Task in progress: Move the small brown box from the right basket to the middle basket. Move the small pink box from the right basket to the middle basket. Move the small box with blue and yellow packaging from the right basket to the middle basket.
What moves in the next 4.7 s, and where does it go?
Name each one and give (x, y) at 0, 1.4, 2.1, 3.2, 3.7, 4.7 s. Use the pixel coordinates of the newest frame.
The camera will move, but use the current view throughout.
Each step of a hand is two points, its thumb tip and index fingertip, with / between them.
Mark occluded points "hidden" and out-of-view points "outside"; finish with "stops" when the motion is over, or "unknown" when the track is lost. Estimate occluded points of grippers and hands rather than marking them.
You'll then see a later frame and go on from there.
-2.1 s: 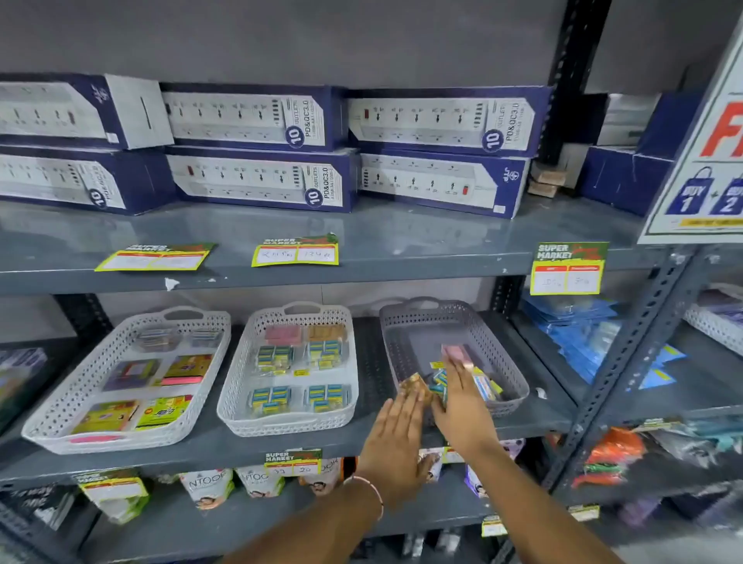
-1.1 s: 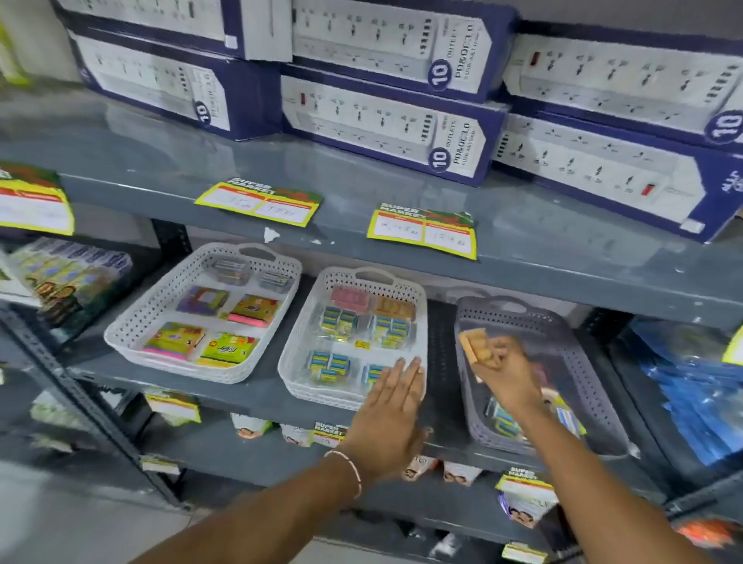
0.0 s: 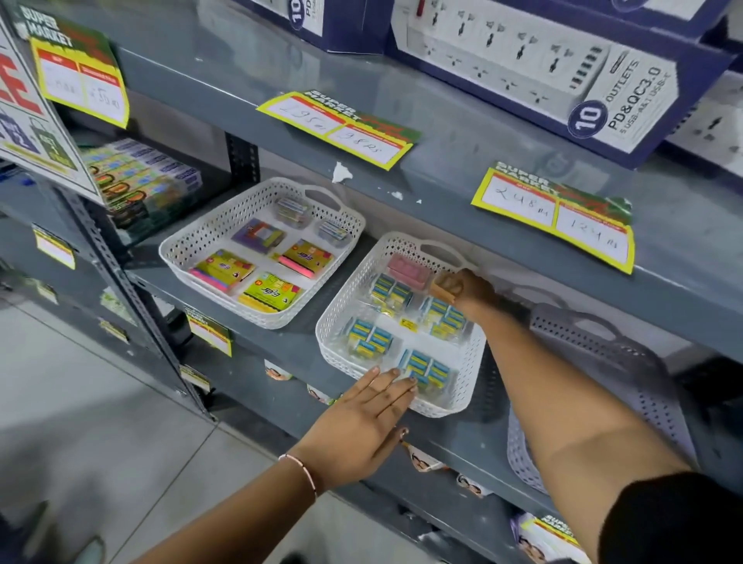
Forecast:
small pink box: hidden (608, 417) (506, 316) hidden (412, 266) (412, 266)
blue and yellow small box: (571, 460) (571, 460) (571, 460) (571, 460) (566, 454) (557, 441)
left hand: (402, 427)/(410, 385) outside/(621, 516) (459, 453)/(462, 390) (344, 406)/(351, 358) (457, 471)/(466, 407) (564, 558)/(561, 479)
right hand: (452, 282)/(452, 292) (598, 428)/(624, 432) (501, 337)/(519, 325) unknown

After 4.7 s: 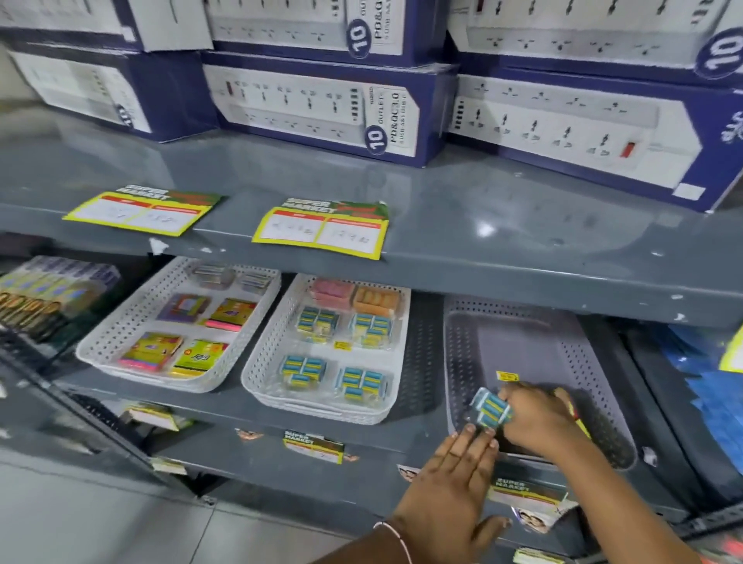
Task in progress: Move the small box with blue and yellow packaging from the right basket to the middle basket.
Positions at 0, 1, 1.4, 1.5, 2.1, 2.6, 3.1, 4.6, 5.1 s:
blue and yellow small box: (490, 408) (297, 364) (300, 364) stops
blue and yellow small box: (514, 405) (514, 405) (514, 405) (514, 405) (513, 406) (511, 407) (480, 357) (354, 379) (359, 381)
blue and white small box: (563, 437) (563, 437) (563, 437) (563, 437) (563, 437) (563, 437) (563, 437) (563, 437) (558, 423)
left hand: (501, 513)/(486, 441) (293, 449)/(290, 398) (296, 447)/(293, 394) (321, 450)/(319, 398) (506, 516)/(503, 450) (518, 517)/(510, 456) (450, 478)/(442, 420) (355, 449)/(348, 408) (501, 512)/(496, 453)
right hand: (503, 423)/(503, 408) (289, 383)/(301, 349) (289, 384)/(300, 347) (305, 374)/(318, 338) (535, 430)/(520, 396) (530, 431)/(498, 391) (485, 349)/(490, 342) (356, 397)/(356, 356) (540, 447)/(573, 425)

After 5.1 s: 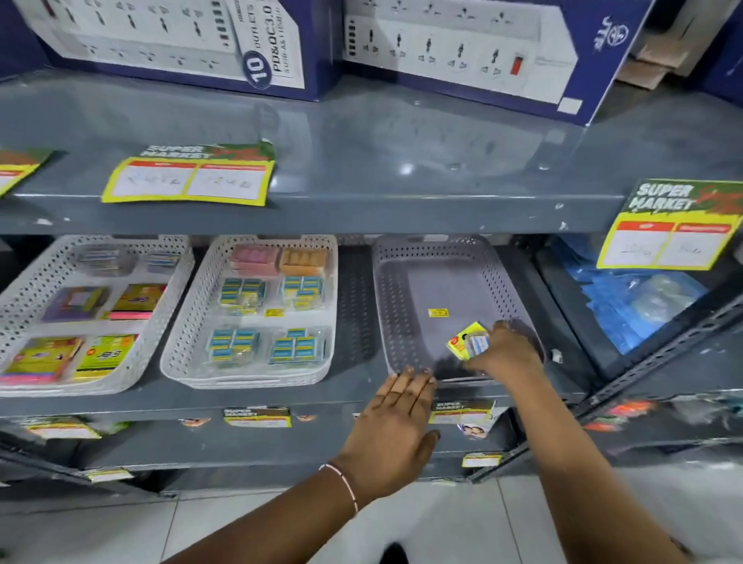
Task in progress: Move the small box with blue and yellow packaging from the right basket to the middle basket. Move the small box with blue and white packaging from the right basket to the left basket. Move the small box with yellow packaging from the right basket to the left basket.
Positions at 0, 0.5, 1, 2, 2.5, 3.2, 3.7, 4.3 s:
blue and white small box: (478, 344) (403, 302) (140, 280) (143, 259) (153, 260) stops
small yellow pack: (466, 342) (466, 342) (466, 342) (466, 342) (466, 342) (467, 346) (371, 288) (46, 345)
left hand: (434, 432)/(426, 383) (388, 410)/(374, 360) (140, 392)/(119, 350) (108, 409)/(109, 372) (210, 398)/(212, 348) (414, 422)/(408, 377) (322, 370)/(312, 321) (21, 353)/(31, 357)
right hand: (465, 368)/(491, 343) (404, 326)/(410, 297) (151, 300)/(149, 268) (160, 258)/(157, 251) (232, 278)/(228, 265) (457, 361)/(471, 319) (383, 271)/(362, 264) (39, 343)/(34, 331)

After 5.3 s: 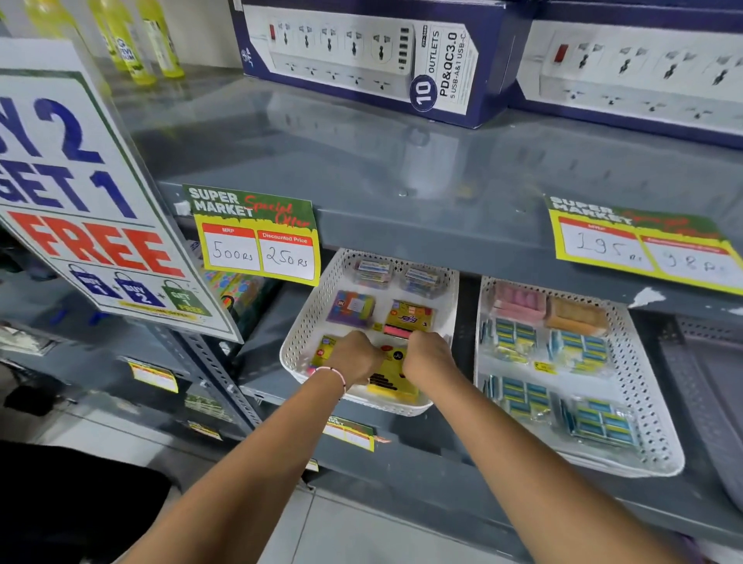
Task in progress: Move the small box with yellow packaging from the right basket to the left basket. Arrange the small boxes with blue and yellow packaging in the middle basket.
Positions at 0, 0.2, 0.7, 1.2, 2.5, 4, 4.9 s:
blue and yellow small box: (519, 397) (519, 397) (519, 397) (536, 398) (526, 396) hidden (514, 390)
blue and yellow small box: (599, 422) (599, 422) (599, 422) (585, 416) (628, 419) (622, 398) (611, 417)
left hand: (381, 351)/(372, 363) (383, 349)/(373, 363) (513, 363)/(513, 343) (524, 413)/(533, 390) (525, 340)/(506, 354) (601, 409)/(594, 394) (606, 448)/(585, 419)
right hand: (417, 359)/(417, 347) (416, 365)/(418, 353) (562, 383)/(563, 363) (596, 450)/(570, 387) (553, 364)/(546, 372) (636, 401)/(643, 400) (646, 431)/(635, 417)

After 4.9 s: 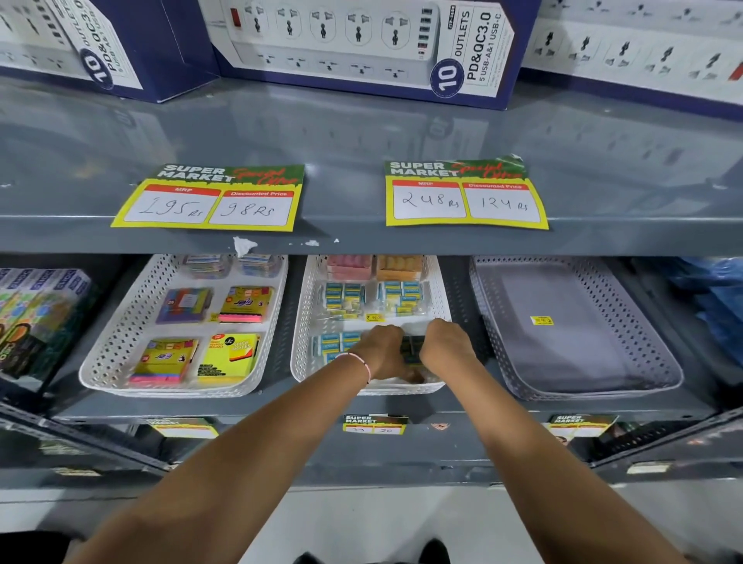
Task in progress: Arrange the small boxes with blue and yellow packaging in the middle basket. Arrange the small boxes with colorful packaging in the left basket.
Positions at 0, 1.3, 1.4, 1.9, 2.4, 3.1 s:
blue and yellow small box: (337, 345) (353, 350) (352, 349) (340, 348) stops
blue and yellow small box: (412, 348) (396, 350) stops
left hand: (412, 374)/(401, 354) (340, 383)/(348, 335) (347, 380)/(350, 321) (163, 303)/(188, 338) (185, 297)/(200, 334) (186, 363)/(160, 358)
right hand: (436, 352)/(433, 342) (410, 382)/(397, 340) (399, 377)/(388, 324) (227, 302)/(232, 311) (229, 306)/(224, 323) (226, 291)/(238, 306)

